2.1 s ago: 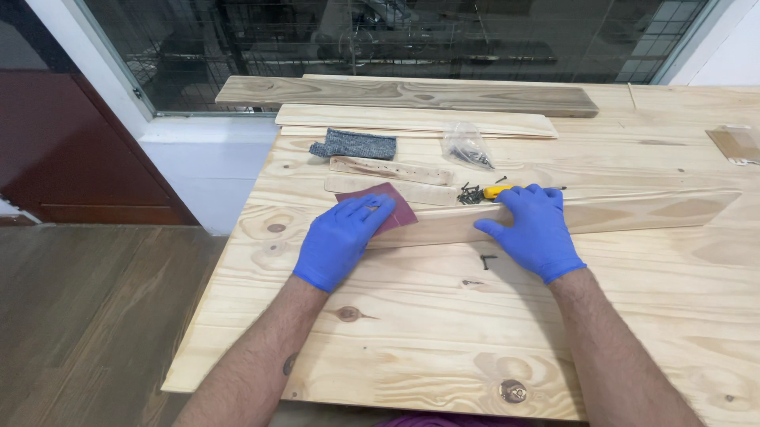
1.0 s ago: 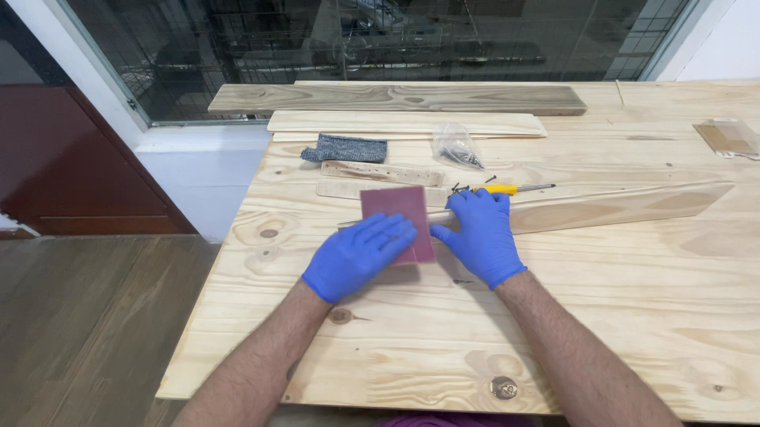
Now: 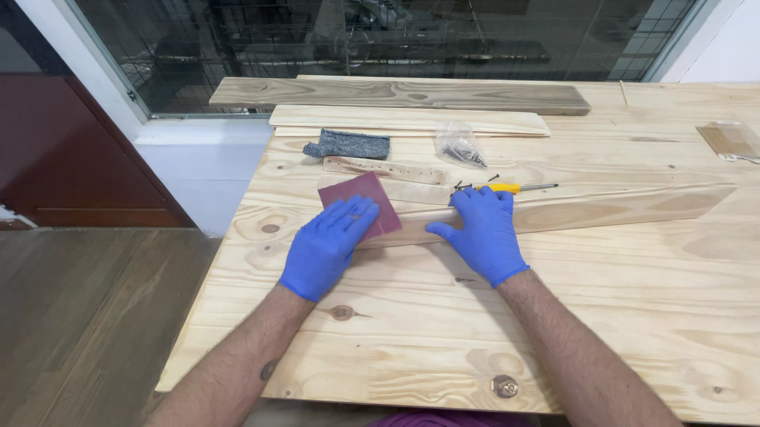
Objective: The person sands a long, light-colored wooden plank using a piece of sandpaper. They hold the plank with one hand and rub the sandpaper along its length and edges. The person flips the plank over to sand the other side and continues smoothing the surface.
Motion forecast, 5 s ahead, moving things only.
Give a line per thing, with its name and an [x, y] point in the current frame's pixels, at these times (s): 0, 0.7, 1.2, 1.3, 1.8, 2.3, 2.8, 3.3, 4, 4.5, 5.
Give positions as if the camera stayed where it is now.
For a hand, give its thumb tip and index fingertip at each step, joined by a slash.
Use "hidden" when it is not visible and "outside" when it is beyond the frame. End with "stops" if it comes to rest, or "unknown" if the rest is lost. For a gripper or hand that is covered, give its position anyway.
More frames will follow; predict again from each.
maroon sandpaper sheet: [360, 209] [354, 215] [360, 225] [342, 210] [355, 220] [351, 221] [351, 221] [349, 217] [369, 234] [360, 218] [367, 214]
left hand: [358, 229]/[377, 209] [353, 239]/[376, 226] [355, 246]/[377, 235] [346, 232]/[367, 214] [355, 246]/[376, 233] [346, 237]/[369, 223] [345, 238]/[367, 219] [345, 238]/[366, 217] [360, 252]/[385, 241] [353, 235]/[375, 216] [370, 239]/[391, 222]

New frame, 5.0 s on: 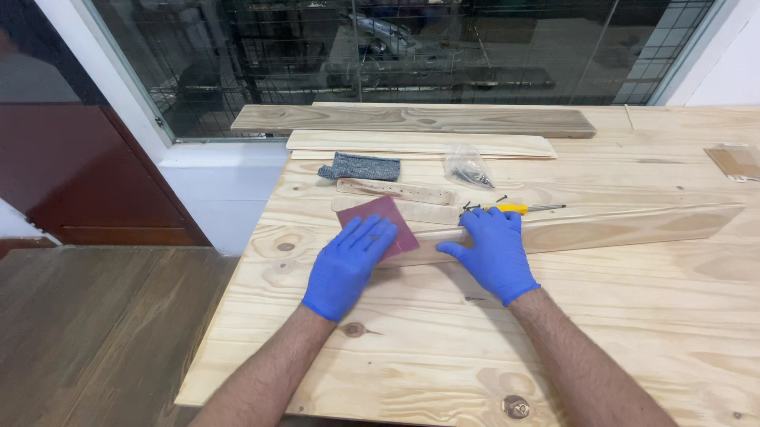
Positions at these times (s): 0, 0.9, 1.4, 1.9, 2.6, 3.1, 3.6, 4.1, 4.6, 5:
long light wooden plank: [539, 235] [541, 234] [539, 234] [533, 236] [521, 242] [520, 245] [498, 242] [497, 248] [493, 250] [469, 248]
maroon sandpaper sheet: [378, 231] [381, 226] [398, 240] [408, 249] [410, 252] [417, 262] [444, 225] [407, 255] [446, 228] [417, 251]
left hand: [380, 255]/[400, 239] [379, 249]/[399, 229] [393, 263]/[416, 250] [401, 264]/[421, 252] [408, 274]/[426, 263] [385, 262]/[394, 238] [383, 263]/[350, 248] [375, 265]/[342, 254] [374, 266]/[340, 257] [351, 259]/[318, 250]
right hand: [439, 257]/[460, 246] [439, 258]/[460, 247] [440, 260]/[460, 253] [436, 265]/[450, 257] [423, 262]/[437, 230] [434, 280]/[415, 225] [455, 262]/[422, 220] [428, 284]/[394, 256] [447, 259]/[430, 225] [430, 274]/[406, 250]

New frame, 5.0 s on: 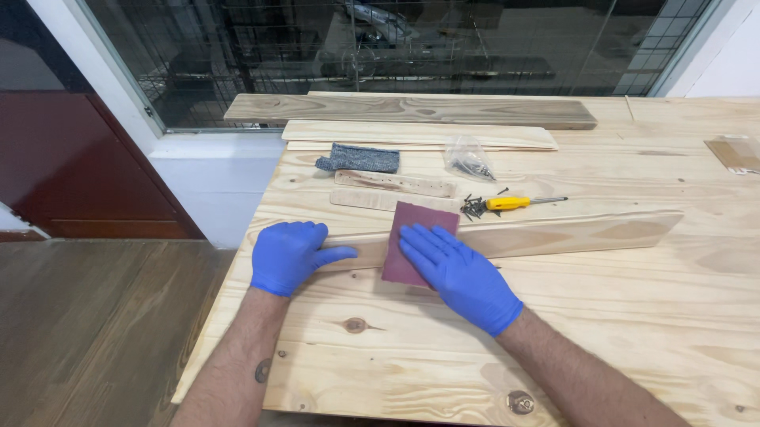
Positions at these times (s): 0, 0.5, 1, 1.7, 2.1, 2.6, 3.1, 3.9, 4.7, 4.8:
long light wooden plank: [473, 242] [456, 234] [426, 236] [408, 233] [407, 234] [396, 237] [394, 238] [382, 240] [378, 240] [376, 239]
maroon sandpaper sheet: [420, 246] [427, 234] [469, 211] [465, 209] [444, 219] [447, 215] [428, 231] [455, 210] [424, 233] [457, 209]
left hand: [352, 254]/[318, 245] [374, 262]/[351, 231] [335, 254]/[306, 234] [321, 250]/[287, 233] [378, 253]/[350, 236] [367, 251]/[339, 237] [366, 252]/[337, 238] [353, 253]/[324, 237] [345, 253]/[319, 237] [345, 253]/[318, 236]
right hand: [433, 269]/[409, 244] [447, 258]/[425, 226] [472, 244]/[456, 209] [474, 243]/[457, 204] [454, 255]/[425, 234] [457, 240]/[442, 209] [439, 261]/[410, 241] [463, 240]/[445, 206] [440, 259]/[408, 235] [459, 244]/[435, 219]

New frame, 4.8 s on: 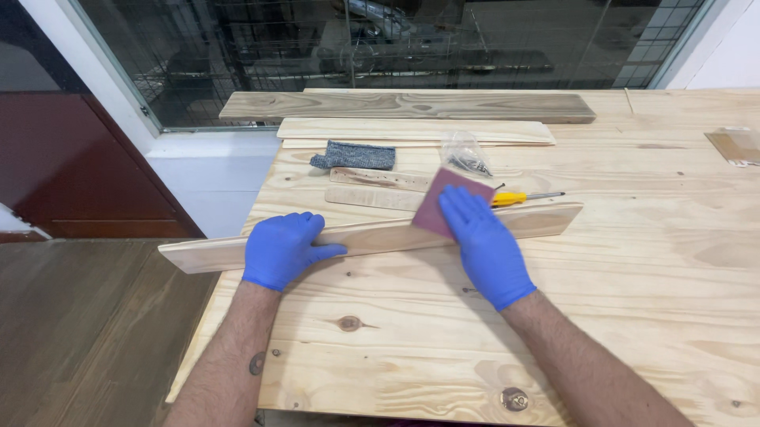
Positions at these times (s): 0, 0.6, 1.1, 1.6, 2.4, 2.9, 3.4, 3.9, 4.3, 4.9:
long light wooden plank: [373, 237] [369, 235] [341, 239] [339, 241] [335, 243] [312, 241] [316, 246] [286, 245] stops
maroon sandpaper sheet: [454, 206] [422, 227] [465, 207] [424, 232] [455, 210] [428, 235] [442, 217] [443, 218] [427, 234] [463, 209]
left hand: [342, 252]/[315, 235] [345, 249]/[317, 232] [355, 254]/[336, 235] [357, 253]/[334, 234] [351, 253]/[326, 236] [334, 250]/[304, 235] [384, 263]/[364, 229] [352, 251]/[326, 231] [350, 251]/[324, 231] [373, 256]/[353, 235]
right hand: [457, 242]/[432, 217] [438, 255]/[406, 226] [459, 240]/[437, 206] [439, 261]/[404, 233] [443, 257]/[424, 222] [448, 258]/[417, 229] [450, 259]/[416, 227] [455, 250]/[435, 213] [443, 256]/[417, 228] [464, 240]/[445, 205]

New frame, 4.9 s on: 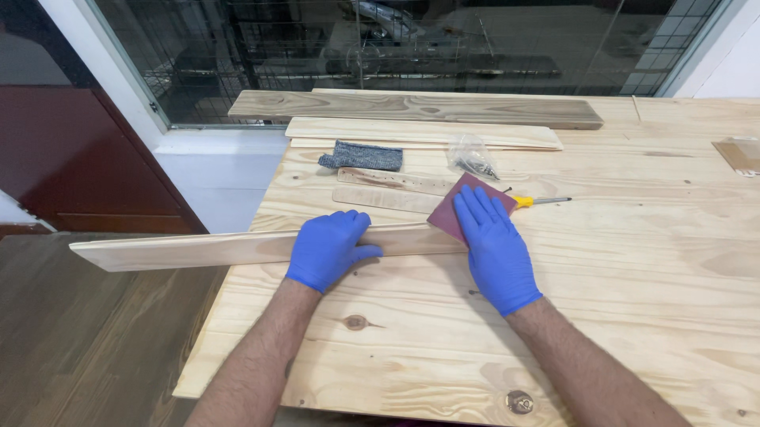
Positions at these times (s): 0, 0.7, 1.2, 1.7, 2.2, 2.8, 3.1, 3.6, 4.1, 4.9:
long light wooden plank: [291, 246] [265, 243] [271, 245] [290, 253] [289, 252] [293, 252] [296, 251] [339, 249] [343, 249] [355, 247]
maroon sandpaper sheet: [471, 212] [467, 213] [433, 235] [474, 210] [432, 234] [465, 214] [472, 213] [437, 228] [420, 243] [421, 240]
left hand: [380, 257]/[361, 235] [354, 252]/[331, 230] [364, 253]/[342, 231] [386, 259]/[367, 240] [387, 258]/[367, 240] [360, 261]/[350, 238] [331, 260]/[309, 238] [369, 261]/[347, 241] [369, 261]/[347, 244] [381, 261]/[359, 241]
right hand: [471, 243]/[453, 208] [470, 248]/[452, 210] [443, 269]/[408, 238] [472, 247]/[451, 208] [441, 268]/[422, 227] [472, 246]/[450, 212] [472, 243]/[455, 204] [456, 261]/[434, 221] [438, 281]/[403, 247] [436, 280]/[401, 242]

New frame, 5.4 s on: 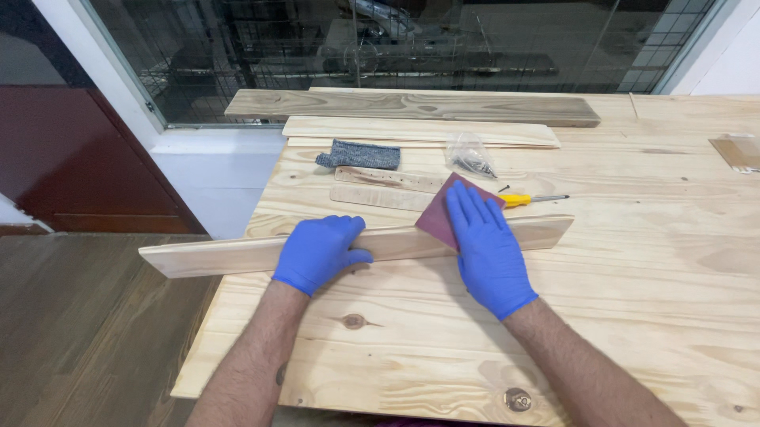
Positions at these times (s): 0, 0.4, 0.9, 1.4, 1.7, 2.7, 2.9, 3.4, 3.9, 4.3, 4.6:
long light wooden plank: [357, 246] [374, 242] [409, 242] [411, 242] [411, 241] [413, 241] [416, 240] [416, 238] [445, 234] stops
maroon sandpaper sheet: [460, 213] [450, 218] [431, 226] [410, 249] [426, 228] [441, 219] [433, 222] [472, 205] [490, 202] [457, 212] [423, 235]
left hand: [368, 262]/[354, 238] [336, 260]/[314, 236] [369, 260]/[347, 239] [370, 259]/[348, 240] [372, 260]/[349, 240] [375, 258]/[354, 240] [378, 259]/[354, 242] [325, 261]/[302, 240] [353, 260]/[333, 236] stops
right hand: [464, 255]/[447, 205] [449, 253]/[438, 201] [444, 268]/[428, 218] [429, 282]/[394, 248] [448, 263]/[426, 219] [450, 261]/[416, 227] [452, 257]/[431, 216] [476, 245]/[460, 201] [495, 237]/[473, 197] [471, 252]/[437, 220] [441, 272]/[407, 236]

